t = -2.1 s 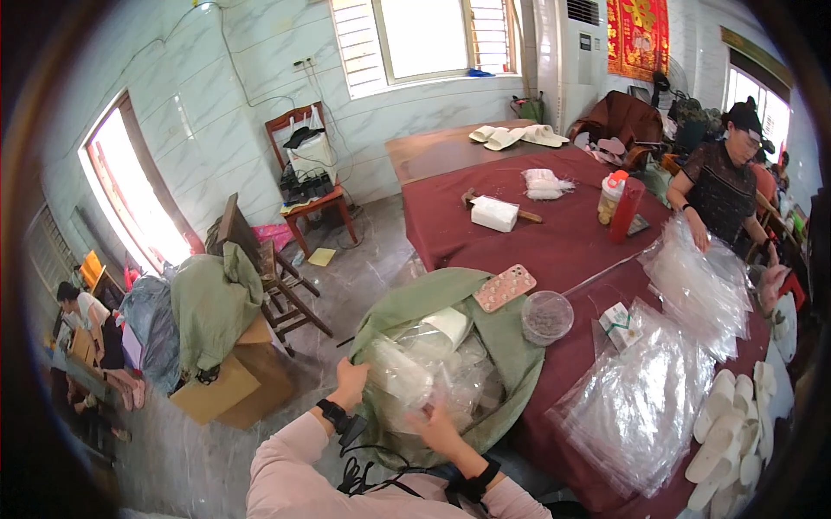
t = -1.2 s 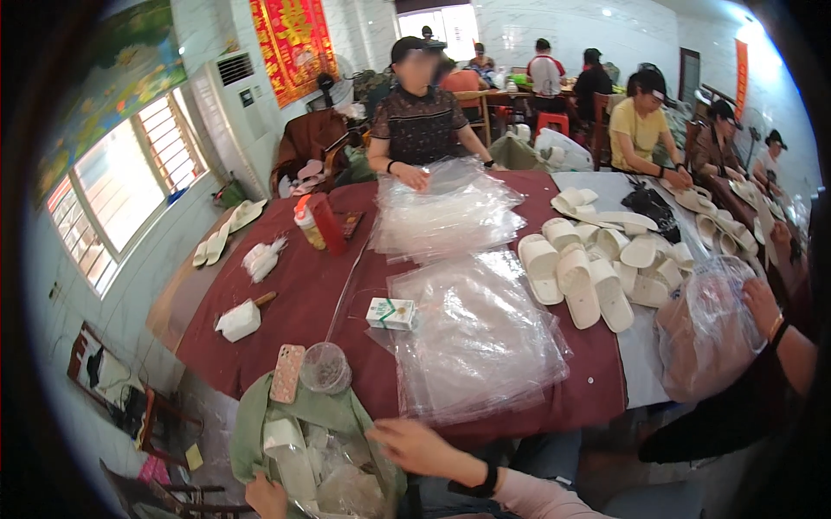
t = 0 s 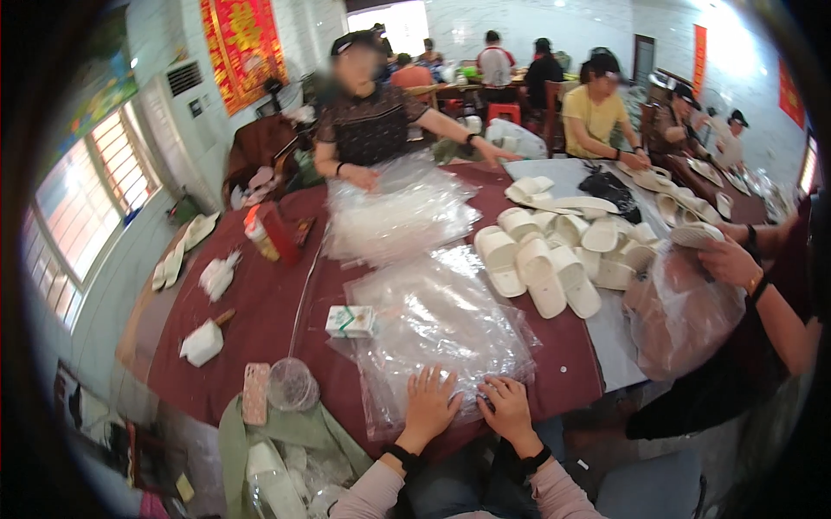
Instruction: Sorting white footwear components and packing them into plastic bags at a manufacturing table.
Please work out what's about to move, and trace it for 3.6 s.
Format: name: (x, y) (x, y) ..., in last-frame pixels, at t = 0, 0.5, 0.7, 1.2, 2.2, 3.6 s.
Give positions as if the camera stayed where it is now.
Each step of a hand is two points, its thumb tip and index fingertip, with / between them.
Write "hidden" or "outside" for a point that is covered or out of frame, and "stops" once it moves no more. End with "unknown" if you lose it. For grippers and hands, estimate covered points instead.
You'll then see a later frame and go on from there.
small white and green carton: (351, 322) (351, 322) (351, 322) (348, 323) (350, 293) (350, 293)
pair of white slippers: (556, 276) (556, 276) (556, 276) (556, 276) (556, 276) (543, 308)
left hand: (459, 395)/(450, 373) (463, 396)/(455, 373) (462, 395)/(454, 371) (474, 403)/(464, 393) (464, 408)/(456, 391) (456, 396)/(449, 376)
right hand: (481, 400)/(481, 387) (485, 400)/(485, 387) (483, 400)/(483, 384) (366, 336)/(364, 299) (404, 313)/(402, 284) (543, 307)/(546, 300)

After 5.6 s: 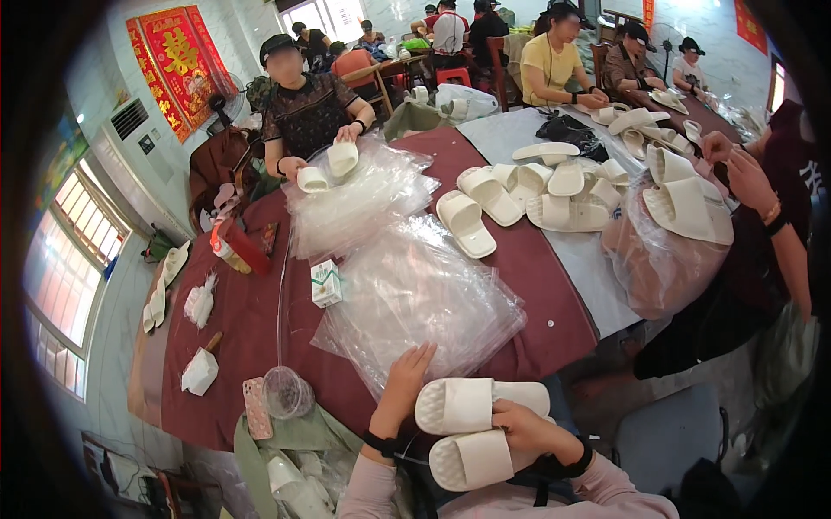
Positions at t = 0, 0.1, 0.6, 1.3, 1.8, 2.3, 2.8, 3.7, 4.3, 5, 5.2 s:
pair of white slippers: (483, 431) (475, 439) (497, 393) (516, 396) (510, 391) (516, 379) (495, 361) (492, 362) (495, 369) (502, 326) (476, 335)
clear plastic bag: (422, 305) (422, 305) (422, 302) (423, 301) (429, 307) (447, 315) (456, 301) (475, 278) (472, 289) (511, 332) (485, 342)
left hand: (424, 373)/(432, 345) (424, 370)/(434, 342) (433, 367)/(443, 341) (449, 370)/(459, 343) (479, 375)/(486, 342) (494, 381)/(505, 347) (512, 407)/(538, 386) (448, 345)/(424, 312) (427, 344)/(423, 337) (498, 433)/(502, 422) (420, 358)/(404, 341)
right hand: (488, 438)/(471, 425) (484, 445)/(464, 432) (500, 407)/(492, 390) (515, 404)/(506, 385) (501, 420)/(503, 406) (504, 409)/(501, 389) (491, 385)/(491, 374) (494, 369)/(491, 357) (495, 374)/(492, 358) (498, 328)/(506, 316) (472, 341)/(479, 329)

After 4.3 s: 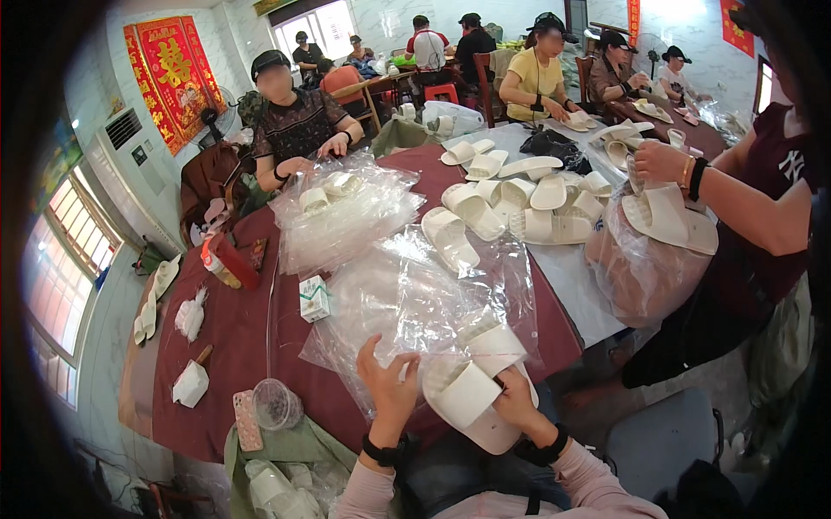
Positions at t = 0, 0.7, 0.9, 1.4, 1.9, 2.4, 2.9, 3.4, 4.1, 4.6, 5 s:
pair of white slippers: (480, 385) (486, 343) (461, 353) (441, 345) (437, 342) (433, 336) (432, 337) (434, 334) stops
clear plastic bag: (457, 309) (497, 350) (472, 359) (455, 351) (451, 353) (444, 347) (438, 345) stops
left hand: (413, 362)/(410, 356) (486, 447)/(489, 436) (407, 376)/(392, 360) (420, 381)/(428, 374) (406, 378)/(426, 368) (423, 386)/(426, 370) (419, 384)/(424, 370) (425, 388)/(427, 375) (425, 387)/(425, 376) stops
right hand: (481, 390)/(478, 375) (483, 346)/(491, 333) (458, 359)/(464, 347) (435, 340)/(447, 330) (440, 402)/(433, 373) (448, 393)/(441, 364) (465, 391)/(471, 359) (476, 380)/(485, 375) stops

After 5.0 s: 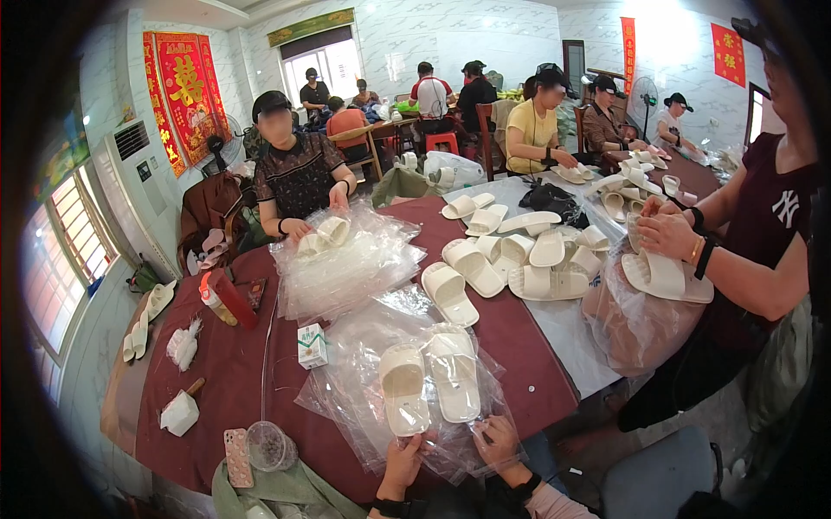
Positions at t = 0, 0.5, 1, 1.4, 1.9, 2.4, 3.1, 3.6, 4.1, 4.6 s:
pair of white slippers: (430, 381) (429, 379) (429, 380) (430, 380) (432, 380) (429, 381) (431, 381) (439, 385) (441, 388) (447, 396)
left hand: (416, 435)/(422, 427) (415, 434)/(422, 429) (417, 434)/(423, 429) (418, 436)/(422, 429) (421, 439)/(426, 430) (420, 441)/(424, 433) (420, 439)/(424, 432) (424, 440)/(432, 437) (436, 444)/(438, 438) (448, 453)/(445, 440)
right hand: (475, 430)/(478, 426) (473, 431)/(475, 422) (473, 431)/(473, 417) (473, 431)/(475, 420) (472, 430)/(476, 420) (445, 506)/(439, 481) (448, 455)/(484, 408) (453, 451)/(494, 405) (447, 458)/(486, 414) (452, 455)/(472, 418)

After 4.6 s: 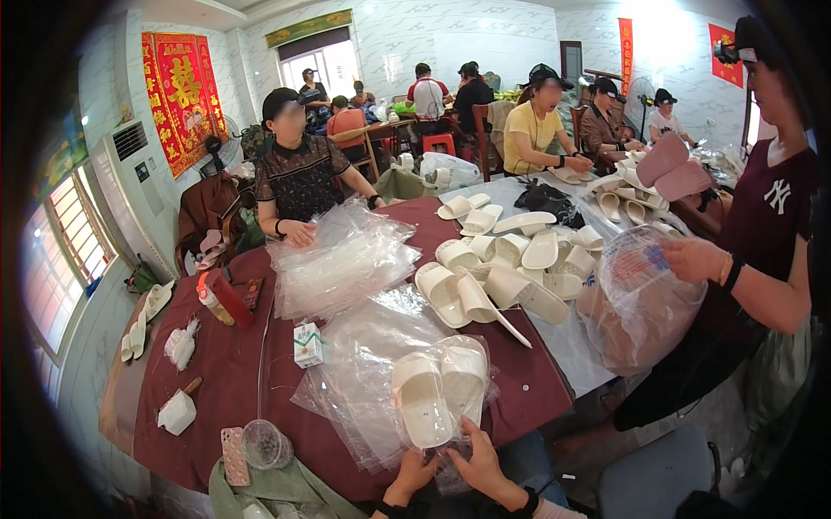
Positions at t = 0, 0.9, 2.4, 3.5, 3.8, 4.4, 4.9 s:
pair of white slippers: (441, 394) (441, 402) outside outside outside outside outside
clear plastic bag: (443, 402) (443, 406) outside outside outside outside outside
left hand: (443, 452)/(440, 439) (439, 456)/(439, 443) outside outside outside outside/(325, 508) (408, 463)/(408, 447)
right hand: (447, 453)/(467, 417) (441, 466)/(437, 425) outside/(371, 511) outside/(334, 518) outside outside (436, 434)/(433, 414)

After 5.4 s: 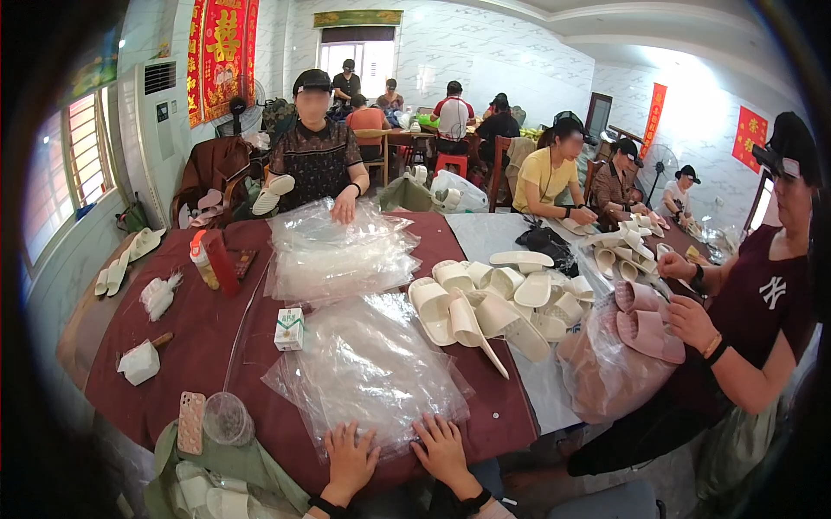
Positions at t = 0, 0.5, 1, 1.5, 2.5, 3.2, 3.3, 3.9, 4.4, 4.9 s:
pair of white slippers: (495, 328) (495, 328) (495, 328) (495, 328) (504, 352) (499, 345) (494, 346) (491, 354) (414, 384) (420, 385)
right hand: (414, 443)/(416, 424) (414, 444)/(417, 425) (425, 435)/(431, 410) (477, 385)/(486, 369) (530, 375)/(532, 363) (555, 383)/(560, 369) (554, 386)/(558, 372) (558, 391)/(560, 375) (429, 434)/(435, 410) (429, 428)/(436, 409)

